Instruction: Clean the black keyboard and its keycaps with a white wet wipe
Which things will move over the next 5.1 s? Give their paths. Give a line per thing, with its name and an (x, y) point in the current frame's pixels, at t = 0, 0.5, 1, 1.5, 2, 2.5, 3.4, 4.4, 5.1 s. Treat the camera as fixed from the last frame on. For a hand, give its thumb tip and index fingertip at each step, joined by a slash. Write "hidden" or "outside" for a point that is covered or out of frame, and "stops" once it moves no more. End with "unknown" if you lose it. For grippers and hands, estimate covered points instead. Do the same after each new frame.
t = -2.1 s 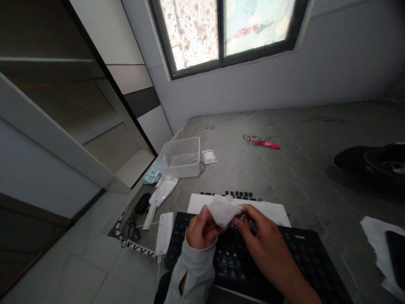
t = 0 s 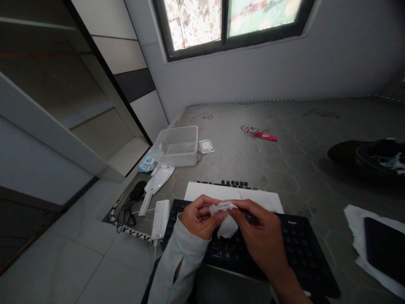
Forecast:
white wet wipe: (226, 216) (224, 214) (220, 208) (221, 210) (221, 210) (216, 209) (194, 195) (183, 203) (184, 203)
left hand: (230, 213)/(222, 206) (230, 213)/(224, 206) (219, 204)/(222, 207) (223, 208)/(223, 210) (221, 205)/(217, 207) (219, 204)/(218, 206) (191, 193)/(188, 195) (182, 201)/(182, 202) (184, 199)/(182, 203)
right hand: (228, 207)/(223, 205) (231, 206)/(226, 214) (227, 209)/(227, 207) (226, 210)/(226, 213) (234, 212)/(231, 204) (222, 217)/(221, 208) (219, 212)/(221, 211) (202, 234)/(202, 236) (200, 236)/(201, 240)

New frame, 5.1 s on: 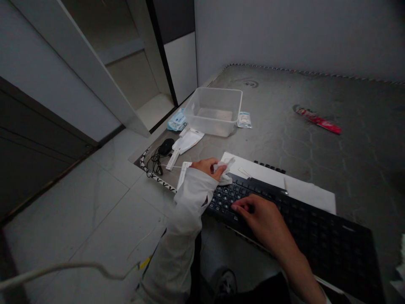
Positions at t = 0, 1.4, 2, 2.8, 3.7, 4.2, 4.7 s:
left hand: (227, 166)/(221, 168) (223, 164)/(217, 166) (223, 161)/(217, 164) (222, 159)/(216, 162) (222, 160)/(216, 162) (223, 159)/(218, 163) (217, 158)/(214, 162)
right hand: (236, 204)/(234, 207) (237, 206)/(240, 212) (236, 206)/(240, 211) (243, 198)/(244, 205) (239, 209)/(241, 216) (279, 199)/(278, 204) (269, 156)/(271, 157)

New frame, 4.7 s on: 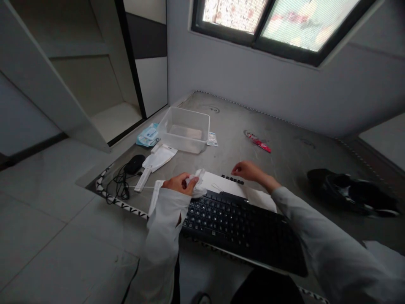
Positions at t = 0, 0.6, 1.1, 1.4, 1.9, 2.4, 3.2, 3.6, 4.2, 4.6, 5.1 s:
white wet wipe: (198, 183) (198, 185) (201, 185) (203, 185) (203, 185) (203, 185) (231, 179) (247, 190) (237, 190) (241, 178) (251, 211)
black keycap: (223, 176) hidden hidden hidden hidden (224, 158) (261, 189) (264, 193) (253, 193) (251, 192) hidden
left hand: (197, 177)/(193, 182) (195, 178)/(192, 181) (199, 178)/(196, 183) (202, 178)/(197, 182) (202, 178)/(199, 183) (202, 177)/(198, 182) (230, 179)/(225, 174) (248, 186)/(240, 184) (235, 180)/(227, 182) (239, 180)/(231, 181) (250, 195)/(258, 191)
right hand: (234, 172)/(235, 172) (223, 175)/(225, 174) (222, 175)/(224, 174) (221, 173)/(223, 173) (218, 174)/(219, 173) (224, 160)/(224, 160) (259, 190)/(250, 189) (261, 194)/(254, 191) (251, 194)/(243, 191) (249, 194)/(242, 192) (248, 198)/(243, 195)

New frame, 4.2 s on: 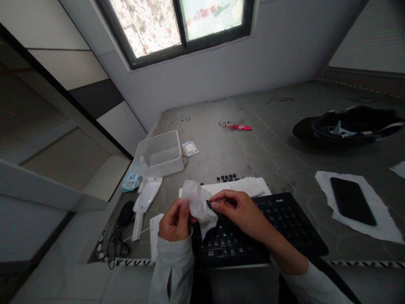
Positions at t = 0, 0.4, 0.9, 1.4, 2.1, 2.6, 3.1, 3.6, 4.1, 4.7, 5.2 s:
white wet wipe: (199, 205) (192, 195) (211, 226) (212, 214) (210, 225) (216, 204) (213, 212) (215, 210) (215, 211) (218, 207) (214, 208)
left hand: (186, 199)/(191, 200) (184, 201)/(187, 200) (201, 211)/(209, 201) (216, 212)/(208, 202) (207, 204)/(201, 202) (208, 206)/(203, 204) (205, 206)/(201, 203) (209, 206)/(208, 200) (208, 204)/(207, 199) (217, 208)/(210, 198) (209, 205)/(205, 198)
right hand: (211, 203)/(207, 202) (207, 205)/(205, 204) (207, 211)/(207, 207) (212, 210)/(212, 214) (204, 217)/(200, 213) (215, 197)/(211, 198) (208, 208)/(202, 200) (214, 205)/(211, 212) (214, 201)/(209, 208) (217, 200)/(217, 207) (213, 204)/(212, 205)

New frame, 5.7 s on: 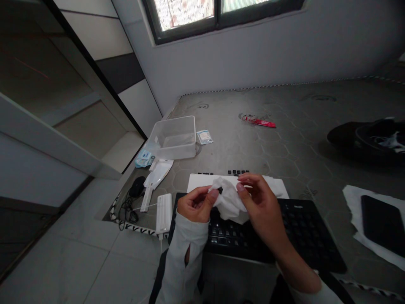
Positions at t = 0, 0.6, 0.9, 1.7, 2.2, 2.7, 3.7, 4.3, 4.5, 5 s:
white wet wipe: (230, 198) (222, 213) (223, 207) (194, 194) (202, 200) (200, 199) (204, 205) (197, 203) stops
black keycap: (220, 190) (226, 192) (227, 192) (218, 200) (215, 203) (218, 200) (217, 215) hidden hidden hidden
left hand: (218, 190)/(215, 188) (223, 193)/(218, 194) (220, 190)/(216, 191) (190, 185)/(188, 188) (197, 192)/(203, 189) (219, 208)/(217, 191) (220, 220)/(215, 209) (210, 204)/(206, 201) stops
right hand: (240, 185)/(240, 183) (227, 199)/(224, 188) (228, 197)/(227, 190) (220, 201)/(217, 196) (217, 205)/(215, 202) (220, 201)/(219, 198) (218, 214)/(220, 214) (217, 227)/(215, 227) (217, 226)/(216, 228) (217, 228)/(217, 231)

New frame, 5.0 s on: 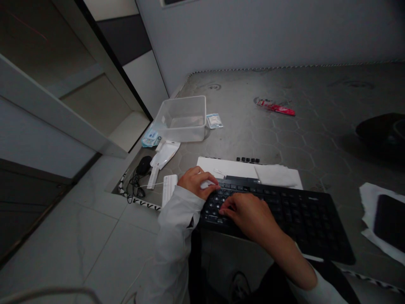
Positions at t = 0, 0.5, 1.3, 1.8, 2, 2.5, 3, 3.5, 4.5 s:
white wet wipe: (206, 184) (206, 186) (213, 202) (211, 201) (200, 195) (197, 184) (192, 165) (192, 170) (199, 169)
left hand: (218, 186)/(215, 183) (218, 189)/(216, 186) (215, 219)/(213, 207) (214, 215)/(211, 206) (205, 205)/(201, 199) (203, 186)/(199, 181) (192, 174)/(187, 158) (189, 166)/(193, 164) (199, 166)/(198, 159)
right hand: (224, 210)/(224, 212) (225, 210)/(226, 212) (226, 207)/(227, 209) (228, 207)/(228, 209) (228, 206)/(229, 208) (228, 209)/(228, 210) (253, 170)/(257, 172) (235, 155)/(239, 152) (234, 157)/(235, 159)

